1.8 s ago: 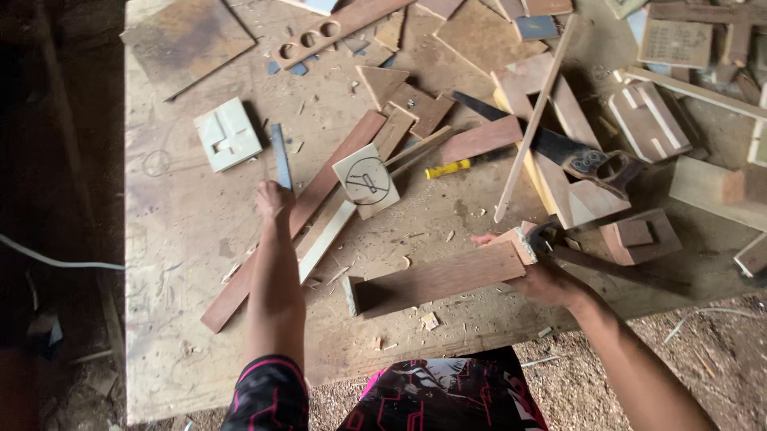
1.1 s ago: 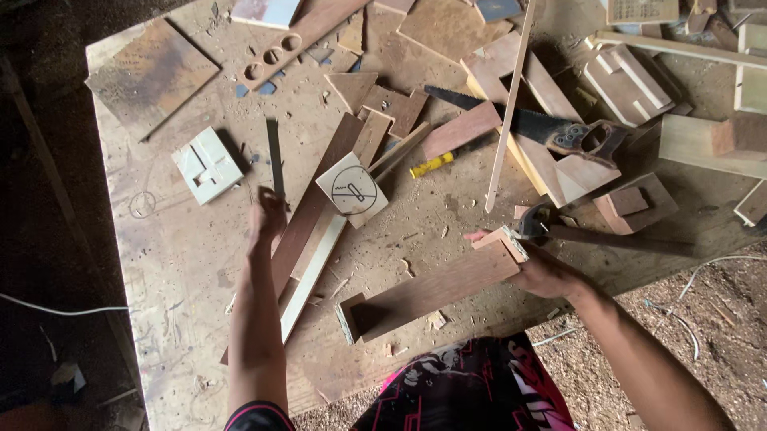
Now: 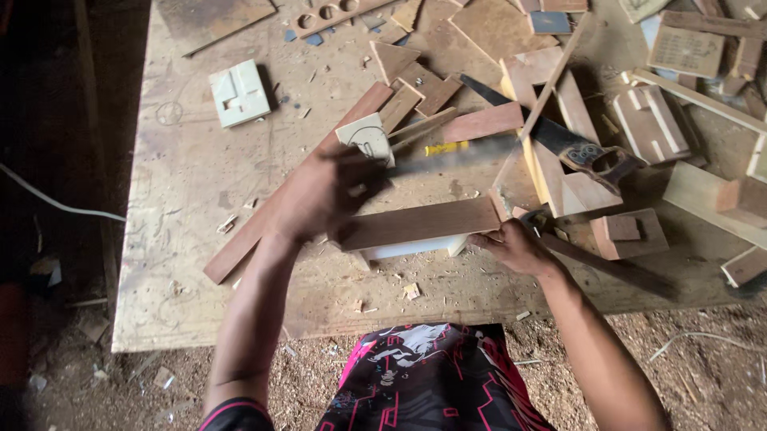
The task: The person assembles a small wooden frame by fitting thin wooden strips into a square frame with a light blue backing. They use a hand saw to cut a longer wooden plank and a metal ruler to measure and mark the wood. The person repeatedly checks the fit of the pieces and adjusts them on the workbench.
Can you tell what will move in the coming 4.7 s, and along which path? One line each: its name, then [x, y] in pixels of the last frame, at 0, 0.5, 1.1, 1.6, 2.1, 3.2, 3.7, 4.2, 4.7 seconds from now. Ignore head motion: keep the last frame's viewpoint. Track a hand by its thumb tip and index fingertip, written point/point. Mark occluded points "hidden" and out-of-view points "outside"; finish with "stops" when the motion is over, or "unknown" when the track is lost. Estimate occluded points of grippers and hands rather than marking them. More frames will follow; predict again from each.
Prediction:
wooden frame with light blue backing: [417, 227] [430, 225] [413, 235] [417, 254] [346, 215] [367, 219] [385, 223] [413, 179] [419, 172]
metal ruler: [437, 159] [323, 271] stops
left hand: [382, 188]/[388, 171] [321, 216]/[329, 201] [326, 258]/[349, 225] [336, 245]/[348, 235] [256, 224]/[275, 200] [274, 220]/[296, 211] [296, 210]/[313, 199] [345, 215]/[300, 130] [332, 206]/[343, 205]
right hand: [476, 243]/[492, 251] [505, 230]/[492, 229] [482, 203]/[465, 209] [451, 199]/[462, 182] [431, 241]/[429, 235] [431, 238]/[426, 234] [456, 242]/[452, 229] [491, 217]/[488, 211] [494, 211]/[492, 215]

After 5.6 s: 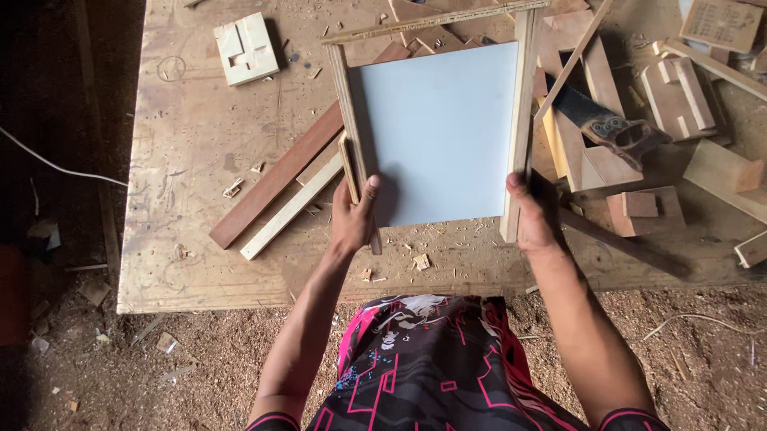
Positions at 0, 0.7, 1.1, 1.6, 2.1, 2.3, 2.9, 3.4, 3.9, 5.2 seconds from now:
wooden frame with light blue backing: [434, 132] [426, 142] [429, 155] [442, 168] [450, 176] [448, 180] [458, 167] [463, 175] [463, 169] [459, 162]
left hand: [374, 181]/[373, 191] [366, 177]/[364, 195] [371, 186]/[368, 202] [372, 188]/[383, 191] [369, 188]/[396, 210] [357, 184]/[388, 211] [417, 147]/[398, 110] [416, 148]/[399, 122] [403, 158]/[391, 111] [381, 218]/[366, 192]
right hand: [509, 174]/[510, 190] [496, 186]/[492, 187] [488, 196]/[492, 200] [529, 187]/[493, 202] [533, 202]/[511, 209] [541, 210]/[513, 197] [515, 192]/[507, 199] [508, 205]/[537, 168] [540, 136]/[535, 140] [482, 199]/[512, 165]

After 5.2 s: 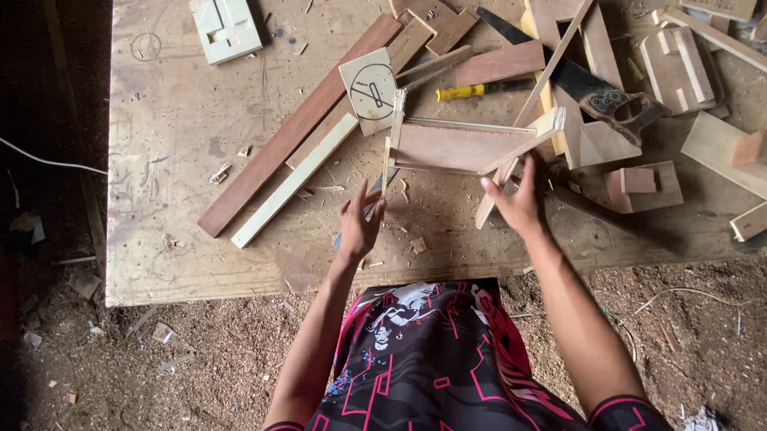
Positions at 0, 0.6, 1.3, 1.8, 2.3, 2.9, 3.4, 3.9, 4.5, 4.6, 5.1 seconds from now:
wooden frame with light blue backing: [461, 146] [454, 149] [459, 150] [459, 151] [482, 130] [440, 81] [311, 94] [200, 45] [175, 43] [180, 48] [180, 48]
metal ruler: [375, 195] [375, 195] [375, 195] [368, 194] [352, 181] [347, 169] stops
left hand: [382, 206]/[366, 180] [381, 204]/[379, 183] [373, 203]/[367, 187] [361, 212]/[349, 207] [343, 210]/[331, 203] [482, 170]/[464, 132] [329, 162]/[295, 147] [207, 90]/[165, 89] [173, 91]/[129, 83] [181, 94]/[141, 93] [298, 163]/[271, 147]
right hand: [486, 184]/[517, 148] [486, 197]/[489, 181] [536, 161]/[573, 118] [533, 140]/[535, 126] [584, 130]/[589, 122] [486, 138]/[509, 126] [316, 229]/[334, 171] [442, 243]/[447, 216] [465, 253]/[464, 225] [478, 237]/[479, 216] [597, 142]/[615, 124]

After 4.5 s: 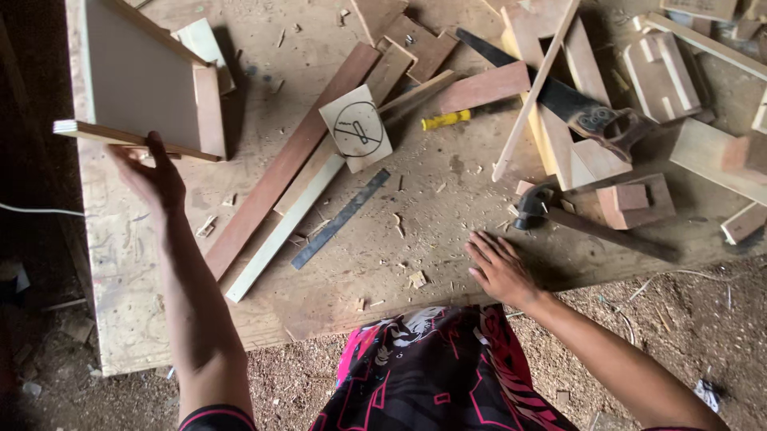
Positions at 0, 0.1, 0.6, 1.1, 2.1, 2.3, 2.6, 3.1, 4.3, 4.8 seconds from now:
long reddish wooden plank: [290, 164] [290, 164] [301, 156] [301, 168] [318, 417] outside outside outside outside outside
hand saw: [563, 102] [563, 102] [566, 88] [561, 95] [321, 236] [329, 334] [343, 419] outside outside [360, 400]
left hand: [150, 135]/[100, 130] [160, 136]/[116, 141] [290, 192]/[260, 178] [274, 188]/[267, 190] [340, 387]/[315, 404] [332, 422]/outside outside outside outside outside
right hand: [470, 269]/[467, 241] [482, 253]/[480, 231] [586, 147]/[602, 128] [578, 145]/[590, 126] [402, 213]/[389, 214] [393, 278]/[372, 262] [423, 326]/[382, 312] [405, 341]/[399, 323] [382, 337]/[377, 319] [395, 325]/[388, 316]

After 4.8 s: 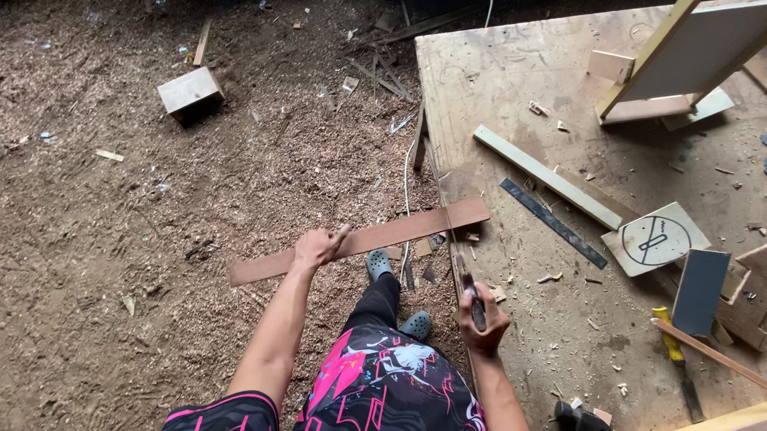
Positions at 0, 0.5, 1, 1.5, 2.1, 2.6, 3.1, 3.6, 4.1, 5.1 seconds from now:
long reddish wooden plank: [361, 241] [355, 244] [376, 246] [381, 247] [372, 247] [366, 246] [366, 242] stops
hand saw: [459, 255] [458, 255] [471, 237] [474, 245] [471, 232] [449, 215] [462, 215] [451, 209] [453, 210] [464, 212]
left hand: [345, 227]/[327, 252] [362, 252]/[340, 237] [377, 223]/[359, 247] [370, 224]/[366, 232] [363, 224]/[363, 242] [360, 224]/[359, 241] [360, 217]/[359, 238] [355, 219]/[355, 239] stops
right hand: [472, 291]/[478, 285] [472, 295]/[481, 286] [488, 291]/[494, 283] [501, 283]/[518, 274] [499, 256]/[523, 250] [467, 242]/[478, 245] [488, 249]/[510, 237] [470, 239]/[486, 230] [469, 242]/[483, 237] [484, 239]/[502, 230]

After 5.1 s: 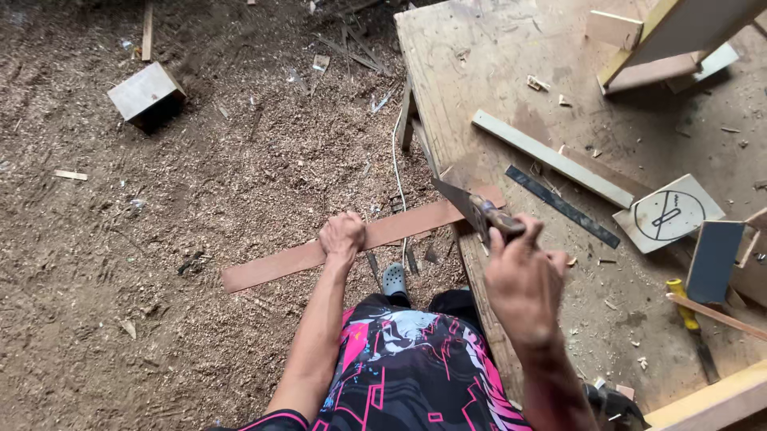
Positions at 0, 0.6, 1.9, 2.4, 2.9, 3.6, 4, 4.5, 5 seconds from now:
long reddish wooden plank: [364, 237] [365, 240] [364, 238] [360, 236] [362, 236] [356, 240] [365, 261] [367, 254] [377, 255]
hand saw: [471, 210] [466, 206] [465, 207] [449, 191] [447, 194] [447, 196] [446, 204] [476, 213] [499, 253]
left hand: [348, 217]/[351, 237] [348, 217]/[351, 238] [347, 216]/[349, 236] [343, 213]/[347, 234] [345, 211]/[349, 231] [355, 208]/[347, 235] [384, 270]/[360, 255] [388, 265]/[362, 247] [404, 263]/[375, 252]
right hand: [496, 237]/[513, 224] [487, 230]/[504, 218] [485, 226]/[506, 209] [452, 207]/[468, 191] [452, 206]/[465, 203] [472, 216]/[485, 209] [474, 234]/[485, 231] [504, 264]/[519, 254] [538, 309]/[560, 297]

